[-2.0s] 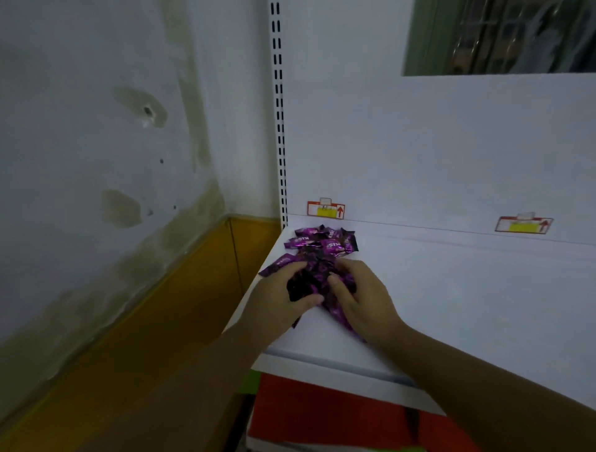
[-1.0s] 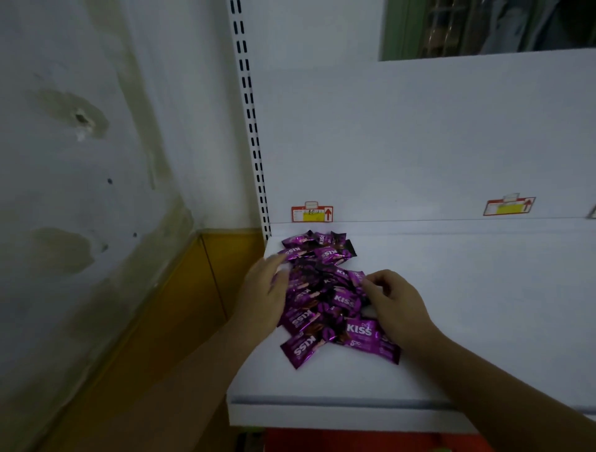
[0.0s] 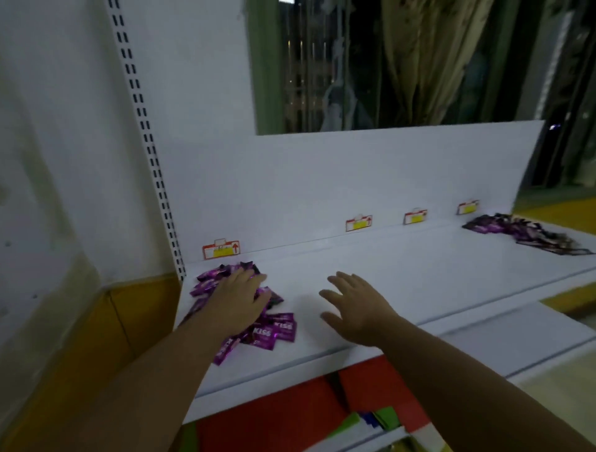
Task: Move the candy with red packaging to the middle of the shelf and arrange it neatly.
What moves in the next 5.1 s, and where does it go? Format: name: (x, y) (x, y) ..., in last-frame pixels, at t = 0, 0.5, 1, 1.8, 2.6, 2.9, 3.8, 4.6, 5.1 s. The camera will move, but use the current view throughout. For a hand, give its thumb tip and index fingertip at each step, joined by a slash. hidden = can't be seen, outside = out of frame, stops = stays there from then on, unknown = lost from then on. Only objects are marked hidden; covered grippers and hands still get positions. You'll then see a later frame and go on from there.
bunch of purple KISS candy packets: hidden hidden hidden (467, 231) (467, 231) (462, 231) (453, 235) (461, 234) (456, 230)
bunch of purple KISS candy packets: hidden hidden hidden hidden (529, 228) (523, 224) (496, 213) (506, 208) (495, 215)
left hand: (268, 288)/(265, 270) (491, 285)/(476, 263) (560, 257)/(546, 242) (559, 237)/(543, 230) (496, 220)/(463, 216) (480, 227)/(464, 216) (462, 224)/(457, 216) (476, 224)/(474, 222) (468, 222)/(466, 215)
right hand: (319, 308)/(317, 283) (547, 341)/(527, 303) outside/(594, 279) outside (535, 225)/(533, 223) (525, 230)/(523, 226) (496, 219)/(494, 220) (500, 215)/(499, 209) (495, 220)/(487, 215)

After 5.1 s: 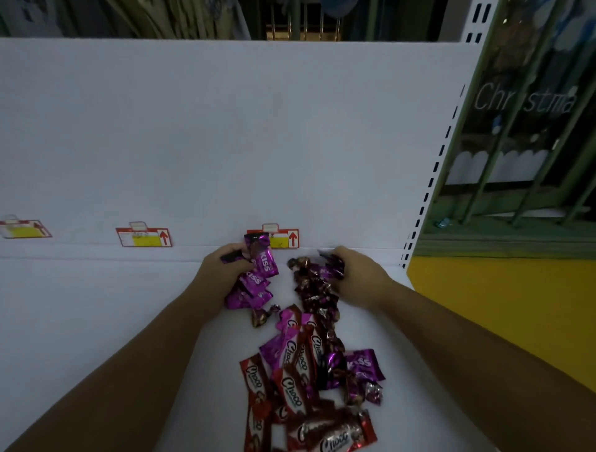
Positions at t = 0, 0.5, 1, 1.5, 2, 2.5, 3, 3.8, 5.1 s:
bunch of purple KISS candy packets: (253, 275) (255, 276) (256, 279) (242, 313) (182, 321) (218, 328) (168, 304) (146, 298) (140, 323)
bunch of purple KISS candy packets: (332, 267) (357, 264) (363, 348) (305, 312) (344, 284) (262, 252) (247, 287) (262, 234) (217, 257)
left hand: (253, 269)/(255, 254) (255, 271)/(262, 253) (263, 269)/(261, 258) (262, 297)/(269, 284) (197, 309)/(204, 298) (227, 315)/(243, 299) (172, 288)/(185, 273) (152, 277)/(161, 259) (143, 292)/(144, 278)
right hand: (324, 277)/(325, 261) (358, 277)/(359, 276) (363, 381)/(362, 362) (296, 335)/(298, 322) (326, 297)/(325, 291) (259, 272)/(261, 268) (253, 303)/(259, 288) (259, 260)/(266, 261) (210, 284)/(208, 275)

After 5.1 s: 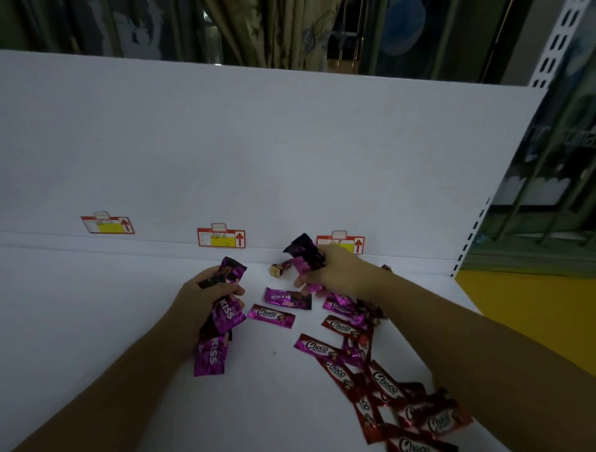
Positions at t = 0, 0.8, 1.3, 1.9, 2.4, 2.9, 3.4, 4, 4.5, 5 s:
bunch of purple KISS candy packets: (222, 315) (219, 312) (215, 313) (260, 289) (300, 300) outside hidden outside outside hidden
bunch of purple KISS candy packets: (306, 255) (343, 236) (291, 279) (492, 240) (363, 317) (177, 361) outside outside outside outside
left hand: (234, 285)/(236, 272) (230, 280)/(230, 267) (227, 282)/(229, 272) (275, 263)/(279, 259) (304, 277)/(299, 267) (12, 426)/outside unknown
right hand: (299, 279)/(296, 272) (327, 216)/(317, 229) (287, 288)/(305, 293) (467, 230)/(461, 235) (340, 356)/(327, 344) (145, 394)/(138, 377) outside outside outside outside

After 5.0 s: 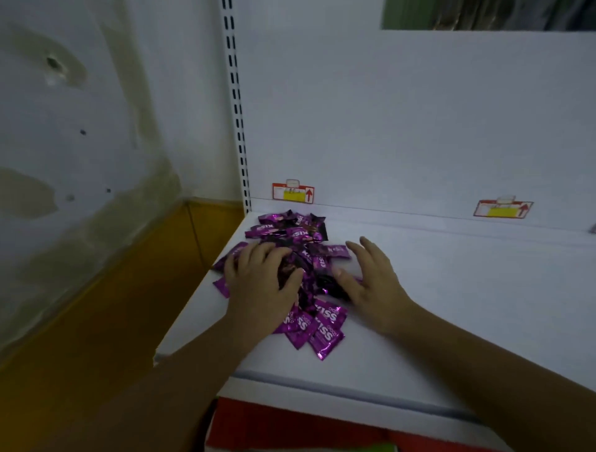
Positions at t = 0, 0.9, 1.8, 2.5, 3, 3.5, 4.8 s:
pile of purple KISS candy packets: (303, 280) (302, 277) (318, 282) hidden hidden hidden hidden
bunch of purple KISS candy packets: (333, 284) (354, 279) hidden hidden hidden hidden hidden
left hand: (298, 265)/(288, 246) (281, 271)/(271, 247) (381, 254)/(374, 231) outside outside outside outside
right hand: (334, 270)/(347, 238) (352, 270)/(362, 252) (429, 303)/(424, 264) outside outside outside outside

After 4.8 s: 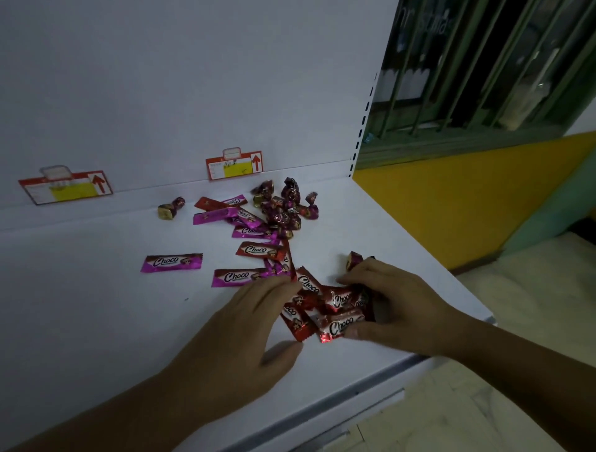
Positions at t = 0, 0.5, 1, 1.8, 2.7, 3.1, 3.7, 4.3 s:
bunch of red Choco candy packets: (302, 306) (311, 306) (309, 313) (247, 294) (247, 257) (236, 257) (216, 257) (270, 250)
bunch of red Choco candy packets: (343, 312) (361, 270) (383, 244) (373, 246) (342, 223) (353, 232) (328, 320) (328, 234)
left hand: (305, 342)/(311, 278) (313, 333)/(316, 284) (343, 331)/(335, 278) (282, 260)/(285, 259) (261, 251)/(259, 219) (252, 236)/(253, 236) (259, 234)/(260, 240) (304, 250)/(284, 234)
right hand: (343, 333)/(334, 279) (361, 274)/(369, 285) (392, 236)/(399, 245) (379, 242)/(366, 236) (338, 230)/(338, 229) (354, 250)/(358, 245) (327, 337)/(320, 303) (309, 230)/(308, 222)

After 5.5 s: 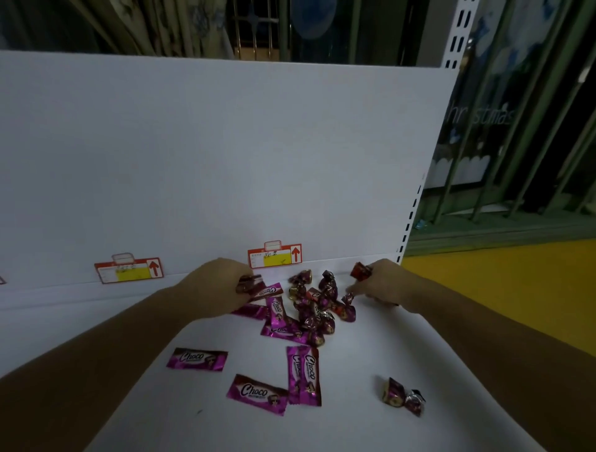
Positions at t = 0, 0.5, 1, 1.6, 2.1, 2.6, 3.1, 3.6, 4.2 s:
bunch of red Choco candy packets: (250, 283) (185, 282) (156, 360) outside outside outside (71, 290) (73, 336) (58, 327)
bunch of red Choco candy packets: (362, 273) (340, 290) (370, 295) (370, 275) (161, 321) (158, 319) (142, 287) (119, 314) (116, 314)
left hand: (250, 291)/(249, 288) (196, 264)/(211, 258) (179, 338)/(194, 323) (92, 385)/(110, 409) outside outside (76, 301)/(67, 313) (89, 291)/(99, 303) (199, 360)/(227, 328)
right hand: (345, 292)/(363, 291) (340, 305)/(353, 304) (365, 305)/(369, 302) (368, 280)/(353, 280) (108, 313)/(151, 353) (124, 307)/(128, 343) (122, 292)/(138, 305) (101, 332)/(114, 291) (271, 380)/(283, 334)

